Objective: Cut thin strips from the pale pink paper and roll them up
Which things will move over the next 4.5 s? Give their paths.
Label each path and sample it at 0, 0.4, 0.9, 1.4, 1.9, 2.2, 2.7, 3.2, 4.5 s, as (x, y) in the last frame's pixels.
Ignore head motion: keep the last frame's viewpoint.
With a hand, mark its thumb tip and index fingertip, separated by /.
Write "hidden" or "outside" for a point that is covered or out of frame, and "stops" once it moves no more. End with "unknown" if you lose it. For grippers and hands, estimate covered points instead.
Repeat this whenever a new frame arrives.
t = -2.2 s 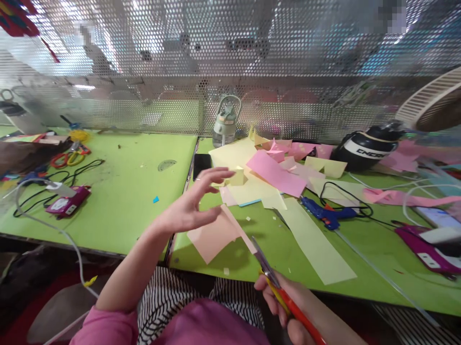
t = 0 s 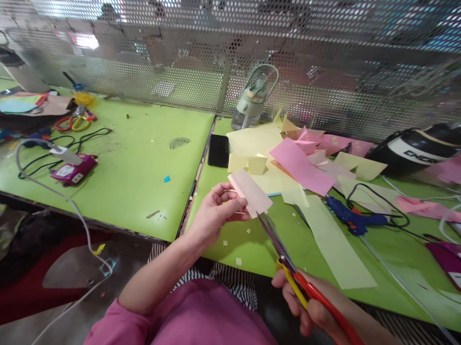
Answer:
pale pink paper sheet: (250, 194) (253, 194) (256, 196) (258, 199) (258, 201) (259, 201) (258, 202) (256, 203) (254, 204)
left hand: (250, 198)/(238, 189) (248, 196)/(238, 189) (252, 201)/(243, 195) (255, 205)/(244, 197) (256, 206)/(245, 199) (256, 206)/(247, 198) (254, 209)/(246, 198) (254, 203)/(243, 202) (245, 199)/(239, 205)
right hand: (281, 290)/(275, 286) (272, 280)/(276, 288) (280, 296)/(276, 280) (275, 285)/(278, 278) (277, 289)/(277, 281) (284, 296)/(278, 283) (290, 285)/(280, 285) (279, 294)/(283, 287) (289, 309)/(289, 297)

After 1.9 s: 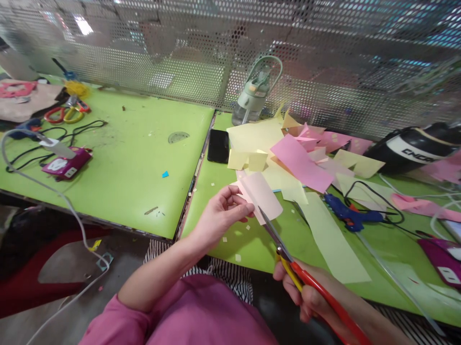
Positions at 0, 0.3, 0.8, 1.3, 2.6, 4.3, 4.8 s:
red and yellow scissors: (290, 261) (291, 262) (290, 262) (290, 264) (290, 270) hidden (290, 275)
pale pink paper sheet: (260, 197) (261, 198) (260, 198) (258, 200) (256, 201) (257, 207) (258, 208)
left hand: (258, 203)/(246, 195) (258, 203)/(248, 195) (256, 206)/(247, 194) (257, 200)/(245, 199) (247, 196)/(240, 202) (255, 205)/(245, 211) (254, 206)/(244, 210)
right hand: (277, 285)/(276, 276) (284, 292)/(278, 279) (291, 282)/(279, 280) (278, 290)/(282, 282) (288, 305)/(288, 292) unknown

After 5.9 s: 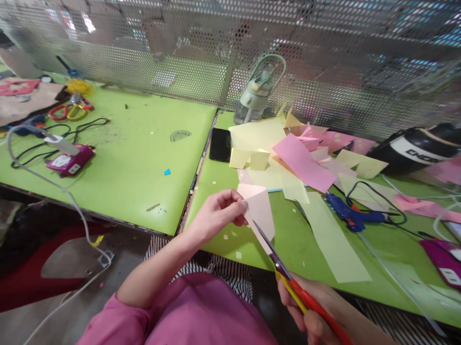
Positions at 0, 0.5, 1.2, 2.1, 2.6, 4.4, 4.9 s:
red and yellow scissors: (288, 278) (286, 276) (285, 277) (307, 273) (321, 271) (275, 265) (278, 261)
pale pink paper sheet: (259, 212) (263, 214) (260, 213) (254, 208) (254, 198) (233, 191) (229, 197)
left hand: (250, 202)/(243, 208) (258, 208)/(244, 213) (256, 208)/(243, 213) (240, 200)/(230, 201) (240, 193)/(226, 197) (245, 194)/(242, 188) (250, 200)/(253, 204)
right hand: (276, 284)/(283, 300) (278, 305)/(282, 304) (278, 307)/(280, 302) unknown

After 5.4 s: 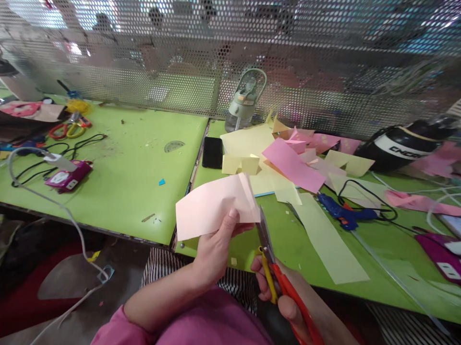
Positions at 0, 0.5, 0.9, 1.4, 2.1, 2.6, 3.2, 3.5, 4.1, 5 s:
red and yellow scissors: (272, 261) (271, 261) (272, 262) (272, 262) (273, 265) (290, 246) (315, 218) (319, 217) (277, 226) (295, 234)
pale pink paper sheet: (218, 204) (218, 204) (219, 204) (219, 205) (221, 205) (219, 204) (229, 210) (207, 195) (160, 176) (160, 176)
thin pale pink paper strip: hidden hidden hidden hidden hidden hidden (265, 224) (270, 218) (254, 239) (252, 230)
left hand: (236, 207)/(240, 205) (236, 206)/(239, 205) (236, 207)/(241, 206) (238, 208)/(239, 205) (239, 209)/(242, 206) (235, 210)/(234, 207) (233, 212)/(235, 211) (215, 191)/(219, 186) (257, 220)/(251, 218) (260, 225)/(250, 226)
right hand: (292, 303)/(253, 268) (288, 298)/(254, 273) (294, 301)/(259, 278) (284, 293)/(261, 281) (285, 293)/(262, 287) unknown

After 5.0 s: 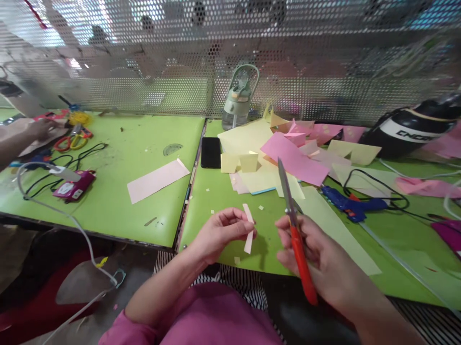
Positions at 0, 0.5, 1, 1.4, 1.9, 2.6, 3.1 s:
red and yellow scissors: (295, 230) (283, 264) (276, 263) (276, 263) (277, 263) (273, 258) (273, 258)
left hand: (257, 223)/(249, 225) (249, 209)/(242, 217) (253, 216)/(246, 225) stops
right hand: (268, 247)/(275, 229) (274, 284)/(281, 273) (264, 278)/(275, 267) (264, 276)/(274, 267) (263, 273)/(274, 266) (263, 271)/(276, 260) (263, 272)/(274, 262)

